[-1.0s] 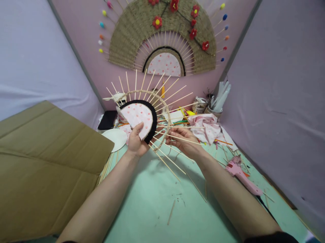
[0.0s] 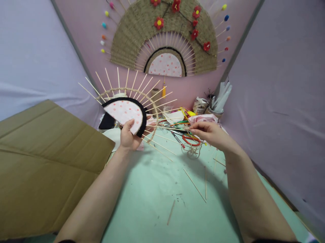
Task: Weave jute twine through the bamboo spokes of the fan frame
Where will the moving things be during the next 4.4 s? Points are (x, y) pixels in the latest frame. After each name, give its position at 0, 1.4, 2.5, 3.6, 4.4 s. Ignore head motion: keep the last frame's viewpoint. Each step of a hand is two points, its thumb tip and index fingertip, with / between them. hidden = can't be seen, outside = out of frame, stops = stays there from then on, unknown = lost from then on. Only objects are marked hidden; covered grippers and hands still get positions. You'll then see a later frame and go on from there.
bamboo-spoke fan frame with pink dotted center: (129, 108) (137, 114) (120, 105) (123, 107) (125, 105)
length of jute twine: (191, 142) (166, 151) (182, 150) (160, 152) (166, 154)
left hand: (135, 119)/(146, 115) (150, 123)/(151, 122) (146, 122)/(154, 113) (150, 120)/(159, 116) (152, 121)/(162, 120)
right hand: (189, 131)/(188, 132) (162, 141)/(163, 132) (172, 144)/(168, 140) (161, 159)/(160, 165) (169, 156)/(170, 164)

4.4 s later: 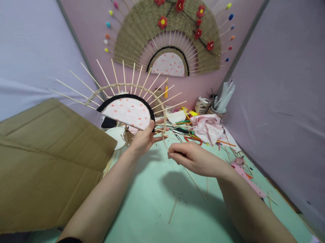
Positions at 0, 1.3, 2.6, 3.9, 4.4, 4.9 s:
bamboo-spoke fan frame with pink dotted center: (128, 103) (133, 105) (154, 113) (140, 106) (148, 107) (159, 114)
length of jute twine: (169, 153) (199, 147) (198, 145) (207, 149) (203, 141) (195, 136)
left hand: (155, 120)/(164, 119) (153, 117)/(165, 120) (168, 128)/(175, 132) (161, 127)/(168, 124) (165, 131)/(173, 131) (175, 144)/(185, 140)
right hand: (172, 155)/(172, 162) (187, 134)/(190, 139) (186, 123)/(187, 125) (201, 141)/(202, 146) (195, 125)/(197, 129) (192, 119)/(191, 120)

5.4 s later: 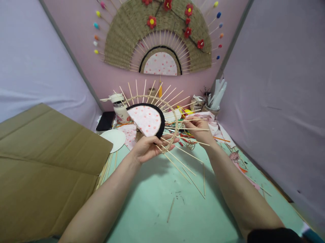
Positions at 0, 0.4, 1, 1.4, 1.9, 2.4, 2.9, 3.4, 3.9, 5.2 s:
bamboo-spoke fan frame with pink dotted center: (151, 113) (143, 112) (146, 111) (154, 114) (154, 116) (152, 114) (151, 115) (151, 116) (159, 119) (153, 119)
length of jute twine: (189, 137) (199, 138) (203, 134) (191, 132) (185, 134) (187, 134) (192, 133) (208, 131) (192, 130) (173, 139)
left hand: (162, 144)/(173, 136) (153, 138)/(163, 129) (154, 141)/(165, 134) (154, 147)/(167, 131) (148, 148)/(167, 124) (153, 149)/(167, 125) (154, 148)/(167, 125) (153, 147)/(166, 125) (155, 155)/(173, 133) (146, 127)/(154, 122)
right hand: (183, 120)/(183, 123) (189, 128)/(190, 129) (197, 123)/(198, 126) (186, 119)/(187, 121) (180, 122)/(182, 125) (182, 122)/(183, 125) (185, 125)/(187, 126) (201, 119)/(201, 120) (189, 117)/(190, 119) (183, 120)/(184, 118)

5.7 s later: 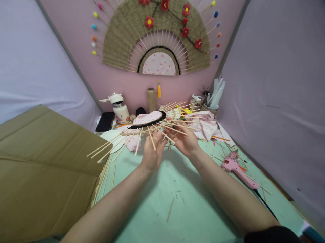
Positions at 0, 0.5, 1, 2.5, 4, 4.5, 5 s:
bamboo-spoke fan frame with pink dotted center: (148, 120) (159, 123) (143, 115) (151, 109) (140, 108) (134, 105) (150, 106)
length of jute twine: (171, 138) (167, 140) (171, 140) (177, 137) (187, 136) (196, 136) (187, 131)
left hand: (162, 130)/(161, 120) (155, 131)/(159, 127) (146, 121)/(152, 118) (151, 121)/(154, 120) (144, 119)/(145, 116) (141, 117)/(140, 114) (148, 121)/(153, 115)
right hand: (176, 123)/(177, 121) (170, 128)/(173, 129) (169, 128)/(170, 131) (176, 121)/(177, 127) (177, 127)/(179, 128) (187, 125)/(188, 129) (180, 120)/(183, 126)

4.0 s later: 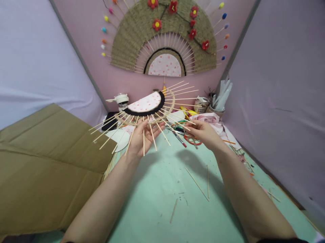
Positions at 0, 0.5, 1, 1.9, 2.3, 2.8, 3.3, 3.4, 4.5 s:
bamboo-spoke fan frame with pink dotted center: (146, 108) (141, 105) (156, 107) (163, 114) (160, 112) (157, 111) (146, 108) (144, 108) (164, 115)
length of jute twine: (192, 137) (202, 137) (192, 133) (190, 134) (184, 136) (188, 133) (195, 135) (199, 136) (198, 131)
left hand: (150, 119)/(151, 116) (147, 118)/(146, 114) (154, 121)/(158, 115) (151, 133)/(161, 116) (149, 132)/(160, 116) (146, 133)/(158, 117) (144, 128)/(154, 112) (143, 128)/(154, 112) (149, 136)/(163, 118)
right hand: (183, 128)/(184, 129) (193, 126)/(194, 130) (186, 121)/(189, 127) (183, 122)/(185, 127) (181, 124)/(183, 129) (184, 123)/(187, 126) (188, 130)/(188, 130) (190, 131)/(191, 131) (193, 117)/(192, 121)

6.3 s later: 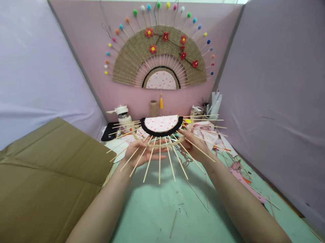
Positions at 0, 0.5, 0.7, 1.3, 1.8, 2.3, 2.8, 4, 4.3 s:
bamboo-spoke fan frame with pink dotted center: (161, 129) (167, 125) (173, 122) (169, 128) (171, 128) (163, 129) (151, 122) (133, 119) (131, 119)
length of jute twine: (185, 156) (182, 155) (182, 154) (174, 160) (171, 161) (167, 167) (172, 157) (174, 161) (173, 156)
left hand: (147, 146)/(159, 132) (141, 131)/(160, 129) (155, 138)/(164, 134) (163, 145)/(169, 134) (166, 144)/(173, 137) (151, 134)/(162, 130) (145, 128)/(151, 128) (139, 125)/(137, 120) (137, 125)/(136, 123)
right hand: (182, 131)/(180, 137) (180, 129)/(184, 137) (184, 127)/(186, 133) (177, 132)/(176, 139) (176, 133)/(175, 142) (161, 148)/(162, 144) (164, 145)/(167, 151) (170, 160)/(166, 165) (176, 143)/(173, 151)

